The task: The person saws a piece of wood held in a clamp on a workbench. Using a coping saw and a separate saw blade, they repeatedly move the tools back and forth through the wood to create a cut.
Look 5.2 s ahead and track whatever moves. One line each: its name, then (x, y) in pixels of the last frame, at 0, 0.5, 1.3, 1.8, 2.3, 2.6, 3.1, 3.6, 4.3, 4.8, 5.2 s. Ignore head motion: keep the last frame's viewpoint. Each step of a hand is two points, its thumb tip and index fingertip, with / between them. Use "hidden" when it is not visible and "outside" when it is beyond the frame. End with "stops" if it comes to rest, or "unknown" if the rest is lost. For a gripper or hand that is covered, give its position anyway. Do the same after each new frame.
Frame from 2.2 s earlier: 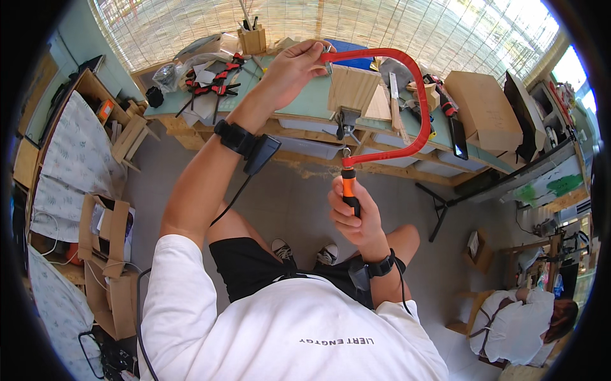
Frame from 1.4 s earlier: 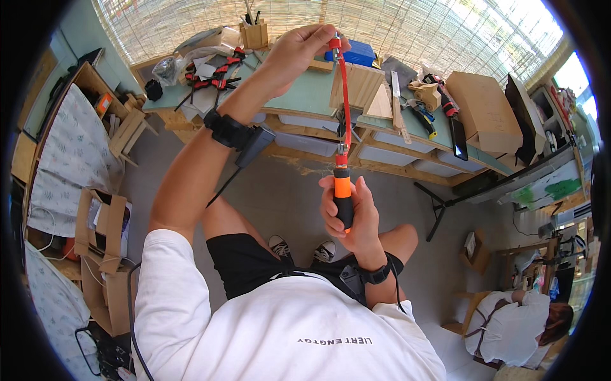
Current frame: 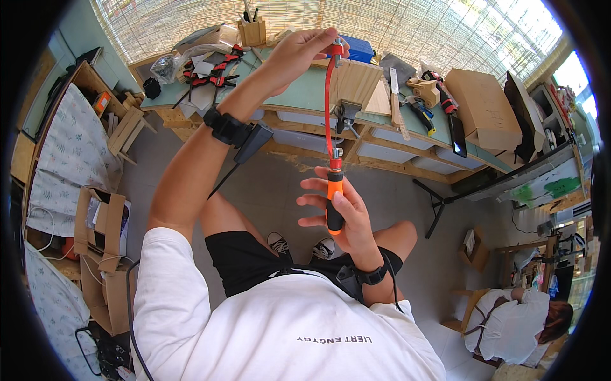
red coping saw with orange and black handle: (329, 138) (329, 140) (316, 145) (320, 141) (325, 139) (325, 140) (339, 138) (334, 139) (312, 144) (314, 142) (343, 136)
left hand: (335, 32)/(344, 48) (336, 36)/(346, 50) (326, 43)/(344, 51) (326, 44)/(335, 51) (350, 47)/(329, 59) (347, 45)/(325, 59) (338, 38)/(334, 48) (329, 36)/(345, 49) (325, 31)/(331, 63) (322, 26)/(324, 62) (312, 27)/(317, 65)
right hand: (337, 191)/(319, 169) (327, 197)/(318, 171) (340, 206)/(325, 193) (337, 196)/(326, 184) (328, 193)/(320, 179) (325, 195)/(319, 180) (324, 199)/(320, 180) (324, 203)/(318, 187) (330, 204)/(319, 196) (323, 202)/(317, 191) (316, 196)/(319, 183)

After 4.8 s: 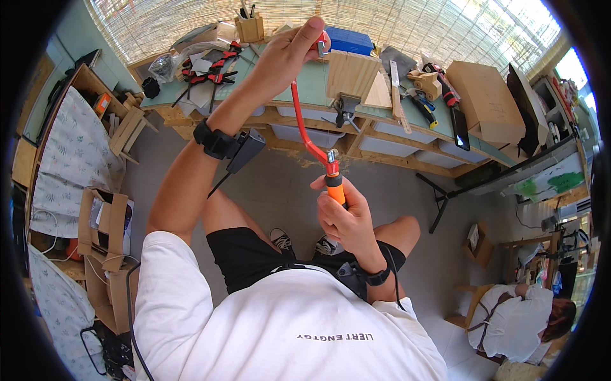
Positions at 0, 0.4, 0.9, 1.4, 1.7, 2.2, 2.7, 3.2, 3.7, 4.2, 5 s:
red coping saw with orange and black handle: (309, 136) (340, 130) (378, 137) (362, 83) (354, 75) (315, 83) (317, 77) (316, 73) (314, 83) stops
left hand: (313, 18)/(318, 55) (303, 19)/(311, 58) (319, 28)/(353, 45) (348, 106)/(352, 107) (347, 97)/(354, 103) (342, 98)/(353, 109) (347, 86)/(353, 102) (344, 85)/(352, 100) (345, 93)/(354, 108) (346, 88)/(355, 99) (343, 94)/(351, 107)
right hand: (321, 198)/(314, 186) (314, 191)/(317, 178) (349, 190)/(327, 180) (348, 122)/(335, 124) (346, 112)/(332, 114) (340, 110)/(334, 118) (345, 103)/(343, 108) (349, 98)/(344, 108) (347, 110)/(343, 119) (348, 102)/(346, 111) (349, 105)/(345, 111)

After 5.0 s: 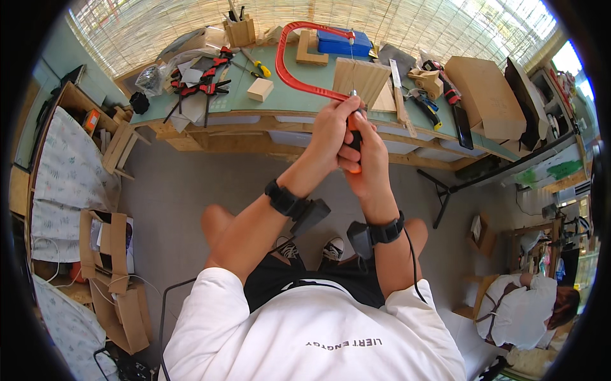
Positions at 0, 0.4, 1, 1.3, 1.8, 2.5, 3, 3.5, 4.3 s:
red coping saw with orange and black handle: (321, 90) (321, 104) (323, 84) (322, 102) (320, 110) (318, 95) (322, 88) (318, 102) (319, 107)
left hand: (353, 105)/(360, 118) (355, 109)/(363, 123) (353, 97)/(361, 111) (354, 113)/(361, 122) (357, 119)/(367, 140) (355, 103)/(362, 109) (353, 100)/(359, 104) (352, 112)/(358, 115) (353, 116)/(358, 120)
right hand: (360, 118)/(356, 125) (361, 131)/(357, 141) (359, 112)/(356, 118) (360, 133)/(353, 140) (361, 133)/(354, 120) (361, 113)/(357, 125) (363, 109)/(358, 122) (360, 127)/(352, 139) (361, 131)/(353, 140)

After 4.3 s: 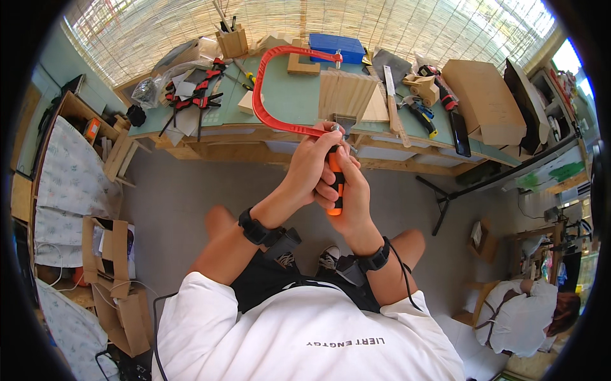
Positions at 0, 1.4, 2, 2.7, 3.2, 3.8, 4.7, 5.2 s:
red coping saw with orange and black handle: (301, 126) (303, 123) (301, 121) (300, 129) (305, 99) (301, 113) (300, 130) (305, 105)
left hand: (335, 133)/(341, 136) (338, 128)/(345, 131) (334, 129)/(341, 133) (339, 132)/(346, 133) (335, 106)/(339, 123) (336, 118)/(345, 124) (337, 129)/(344, 130) (337, 115)/(343, 119)
right hand: (344, 149)/(335, 158) (346, 145)/(339, 155) (344, 143)/(337, 155) (346, 149)/(339, 157) (347, 122)/(340, 136) (339, 134)/(336, 149) (341, 147)/(338, 158) (345, 125)/(341, 137)

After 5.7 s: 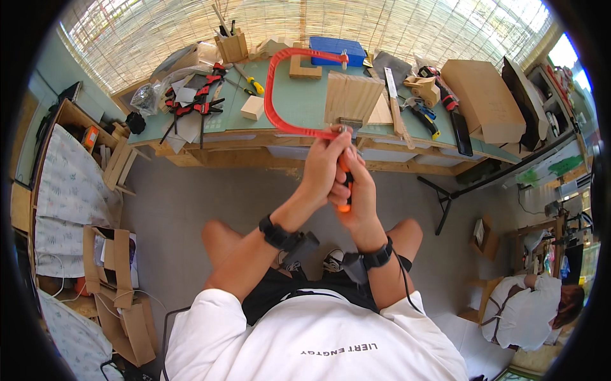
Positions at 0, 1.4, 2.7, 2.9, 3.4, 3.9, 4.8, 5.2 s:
red coping saw with orange and black handle: (309, 128) (309, 135) (310, 135) (310, 114) (310, 130) (311, 115) (311, 104) (310, 120)
left hand: (344, 132)/(351, 133) (346, 138)/(350, 143) (346, 137)/(350, 143) (347, 120)/(351, 130) (346, 132)/(352, 139) (346, 117)/(351, 130) (348, 107)/(352, 118) (346, 123)/(350, 133)
right hand: (350, 150)/(347, 160) (347, 158)/(336, 171) (348, 156)/(340, 162) (349, 136)/(342, 143) (347, 152)/(342, 159) (351, 136)/(345, 142) (351, 127)/(344, 132) (348, 143)/(343, 151)

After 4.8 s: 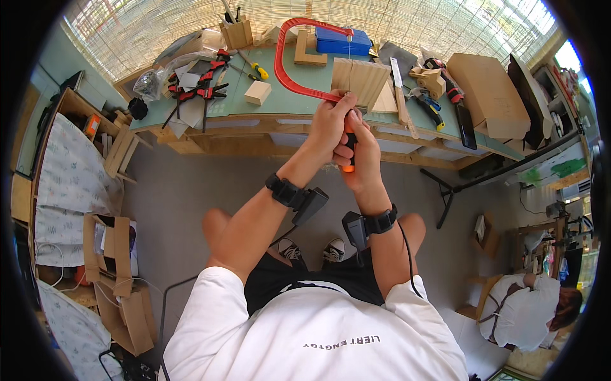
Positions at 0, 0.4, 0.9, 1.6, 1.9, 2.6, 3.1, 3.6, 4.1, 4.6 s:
red coping saw with orange and black handle: (317, 90) (315, 106) (315, 106) (316, 99) (314, 98) (316, 95) (312, 122) (313, 102) (313, 107) (313, 113)
left hand: (354, 94)/(357, 106) (352, 110)/(355, 120) (352, 111)/(356, 118) (353, 106)/(356, 114) (352, 109)/(353, 118) (353, 105)/(355, 115) (350, 124)/(354, 130) (351, 106)/(354, 116) (349, 110)/(352, 118) (349, 116)/(354, 123)
right hand: (356, 113)/(350, 119) (353, 130)/(348, 138) (355, 130)/(350, 140) (354, 123)/(348, 131) (355, 120)/(347, 127) (356, 125)/(347, 130) (352, 144)/(343, 148) (352, 126)/(346, 134) (353, 129)/(347, 137) (351, 136)/(345, 143)

